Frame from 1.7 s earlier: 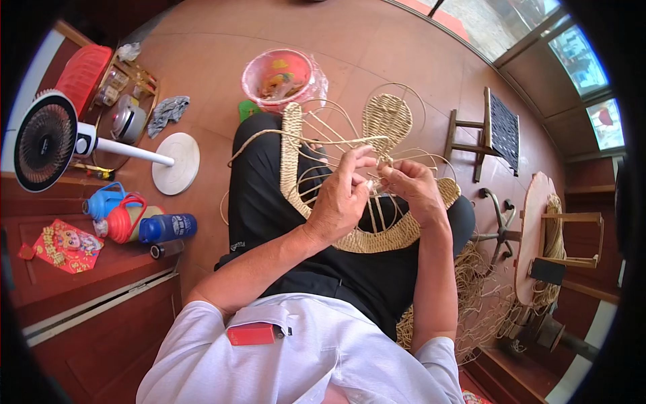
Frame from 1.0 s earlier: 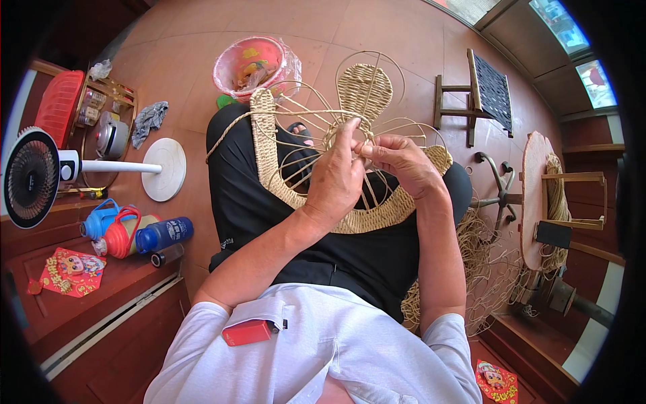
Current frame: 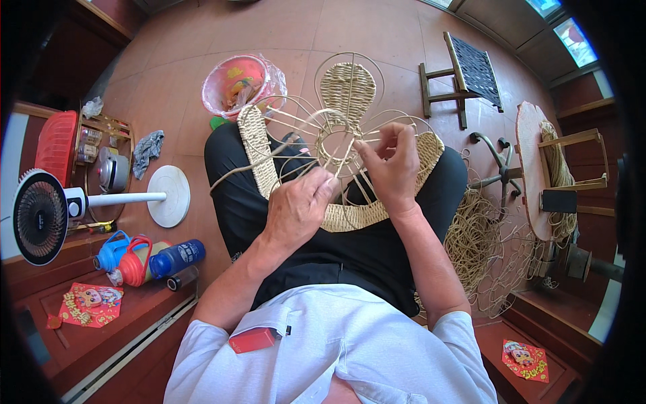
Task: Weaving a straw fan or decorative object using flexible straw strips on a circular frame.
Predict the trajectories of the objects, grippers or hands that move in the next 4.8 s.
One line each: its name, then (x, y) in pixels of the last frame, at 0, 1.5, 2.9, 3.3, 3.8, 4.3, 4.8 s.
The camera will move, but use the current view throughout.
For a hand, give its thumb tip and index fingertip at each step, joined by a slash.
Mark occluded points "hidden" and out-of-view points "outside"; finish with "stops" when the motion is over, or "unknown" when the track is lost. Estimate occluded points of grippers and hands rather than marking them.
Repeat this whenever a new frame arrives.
long straw strand: (293, 138) (288, 162) (295, 118) (328, 100) (303, 90) (309, 100) (304, 111)
left hand: (332, 180)/(327, 185) (263, 225)/(260, 211) (277, 142)/(277, 134) (340, 68)/(335, 64) (325, 155)/(317, 119) (337, 156)/(316, 119) (343, 146)/(328, 112)
right hand: (359, 142)/(383, 135) (355, 124)/(362, 122) (337, 126)/(340, 120) (341, 129)/(344, 126) (350, 141)/(348, 126) (342, 145)/(343, 132) (343, 142)/(341, 131)

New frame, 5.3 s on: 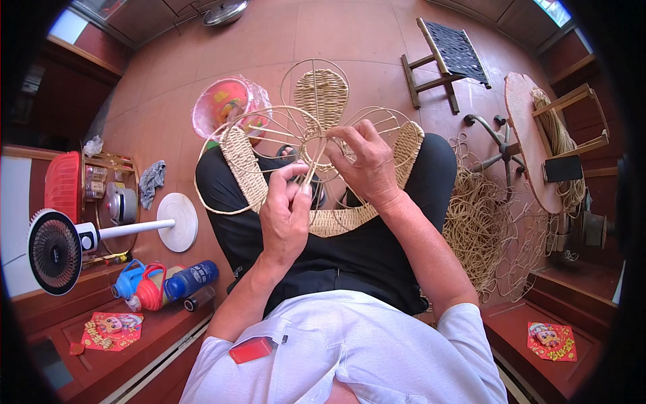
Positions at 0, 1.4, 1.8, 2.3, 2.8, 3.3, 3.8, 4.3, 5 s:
long straw strand: (247, 113) (196, 227) (180, 233) (256, 226) (256, 212) (273, 189) (288, 178) (212, 195) (232, 215)
left hand: (306, 187)/(304, 170) (86, 266)/(85, 267) (73, 314)/(79, 319) (210, 234)/(203, 217) (238, 224)/(244, 228) (277, 212)/(274, 197) (283, 196)/(279, 193) (131, 261)/(130, 266) (303, 170)/(301, 155)
right hand: (333, 147)/(333, 131) (331, 136)/(335, 133) (328, 135)/(334, 133) (331, 134)/(331, 131) (329, 132)/(334, 128) (331, 132)/(333, 127) (331, 134)/(334, 131) (337, 138)/(336, 131) (344, 140)/(336, 132)

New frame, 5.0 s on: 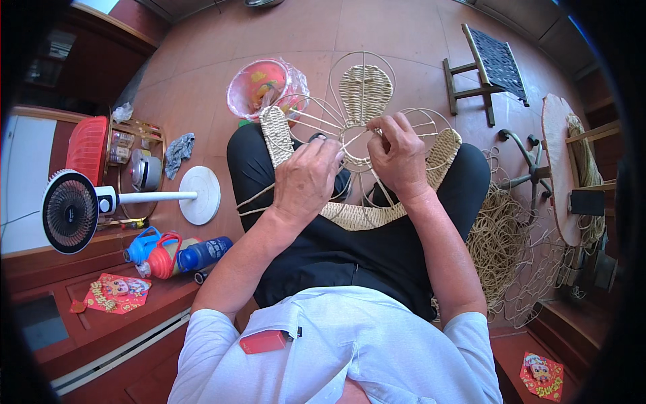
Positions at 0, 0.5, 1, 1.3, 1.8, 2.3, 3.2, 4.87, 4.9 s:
long straw strand: (257, 196) (301, 185) (324, 156) (249, 158) (267, 104) (363, 85) (363, 78) (360, 58) (361, 54)
left hand: (336, 161)/(336, 145) (286, 199)/(283, 193) (327, 170)/(323, 156) (358, 122)/(352, 117) (381, 82)/(374, 77) (376, 54)/(370, 51) (365, 54)/(362, 52) (348, 42)/(349, 56) (345, 37)/(346, 53)

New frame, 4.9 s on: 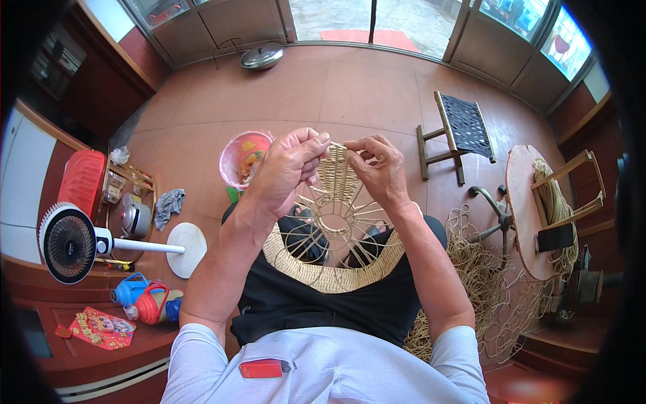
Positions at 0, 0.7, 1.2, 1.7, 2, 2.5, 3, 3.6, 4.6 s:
long straw strand: (337, 146) (225, 234) (240, 278) (281, 261) (212, 271) (210, 271) (357, 181) (351, 161) (273, 178)
left hand: (324, 136)/(324, 150) (138, 290)/(146, 296) (151, 295)/(153, 296) (256, 264)/(255, 258) (170, 285)/(169, 287) (265, 230)/(264, 223) (354, 178)/(347, 174) (350, 163)/(359, 171) (221, 218)/(223, 215)
right hand: (349, 151)/(347, 144) (355, 138)/(355, 145) (353, 136)/(353, 146) (365, 134)/(366, 138) (363, 135)/(366, 133) (352, 136)/(350, 141) (353, 138)/(357, 145) (358, 149)/(352, 144) (349, 146)/(349, 151)

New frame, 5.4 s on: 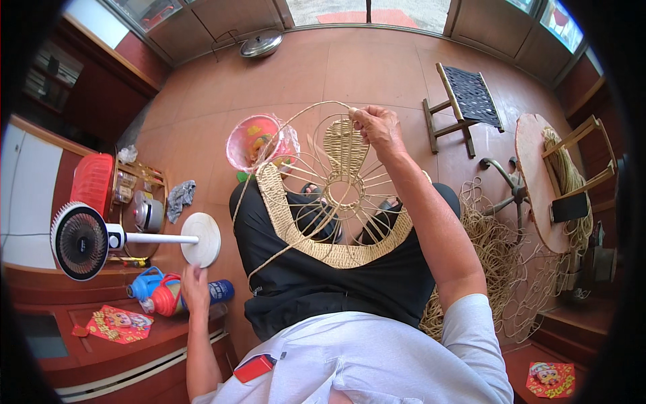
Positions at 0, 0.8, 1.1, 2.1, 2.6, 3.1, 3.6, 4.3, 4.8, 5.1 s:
long straw strand: (252, 174) (255, 157) (287, 142) (347, 150) (346, 153) (346, 155) (350, 165) (339, 201) (338, 205) (337, 206)
left hand: (205, 278)/(198, 270) (193, 223)/(190, 212) (255, 159)/(257, 155) (334, 179)/(340, 164) (335, 186)/(334, 175) (334, 191)/(335, 182) (340, 225)/(339, 222) (340, 222)/(340, 221) (338, 227)/(339, 224) (340, 228)/(339, 226)
right hand: (348, 110)/(349, 120) (348, 113)/(343, 110) (351, 111)/(349, 116) (352, 113)/(351, 117) (350, 113)/(350, 118) (351, 113)/(350, 119) (353, 120)/(357, 132) (365, 128)/(362, 120) (357, 190)/(355, 177) (355, 189)/(355, 178)

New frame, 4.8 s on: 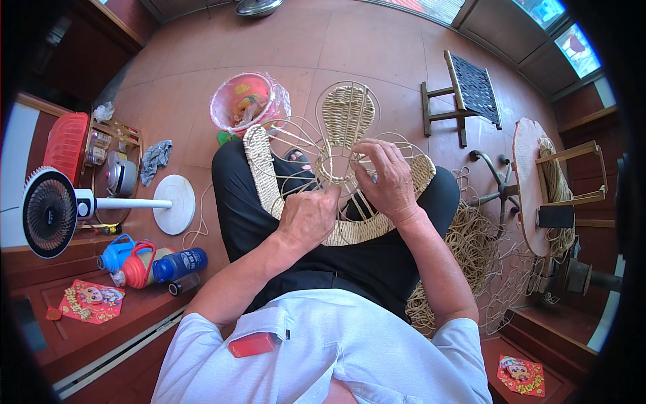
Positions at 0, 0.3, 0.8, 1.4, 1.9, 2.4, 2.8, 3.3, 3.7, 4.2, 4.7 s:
long straw strand: (335, 177) (334, 178) (334, 185) (350, 255) (364, 234) (206, 208) (245, 199) (224, 192) (237, 173) (274, 89) (281, 108)
left hand: (331, 200)/(333, 198) (333, 202)/(332, 199) (319, 210)/(324, 209) (341, 293)/(335, 291) (361, 294)/(367, 283) (80, 266)/(88, 265) (158, 221)/(158, 211) (143, 217)/(142, 211) (250, 206)/(257, 193) (327, 81)/(334, 84) (352, 112)/(349, 103)
right hand: (358, 164)/(359, 150) (355, 163)/(358, 150) (352, 160)/(353, 152) (353, 158)/(355, 144) (350, 157)/(354, 148) (347, 148)/(353, 145) (349, 148)/(355, 145) (354, 146)/(362, 142) (352, 149)/(358, 148) (353, 153)/(355, 150) (352, 157)/(352, 146)

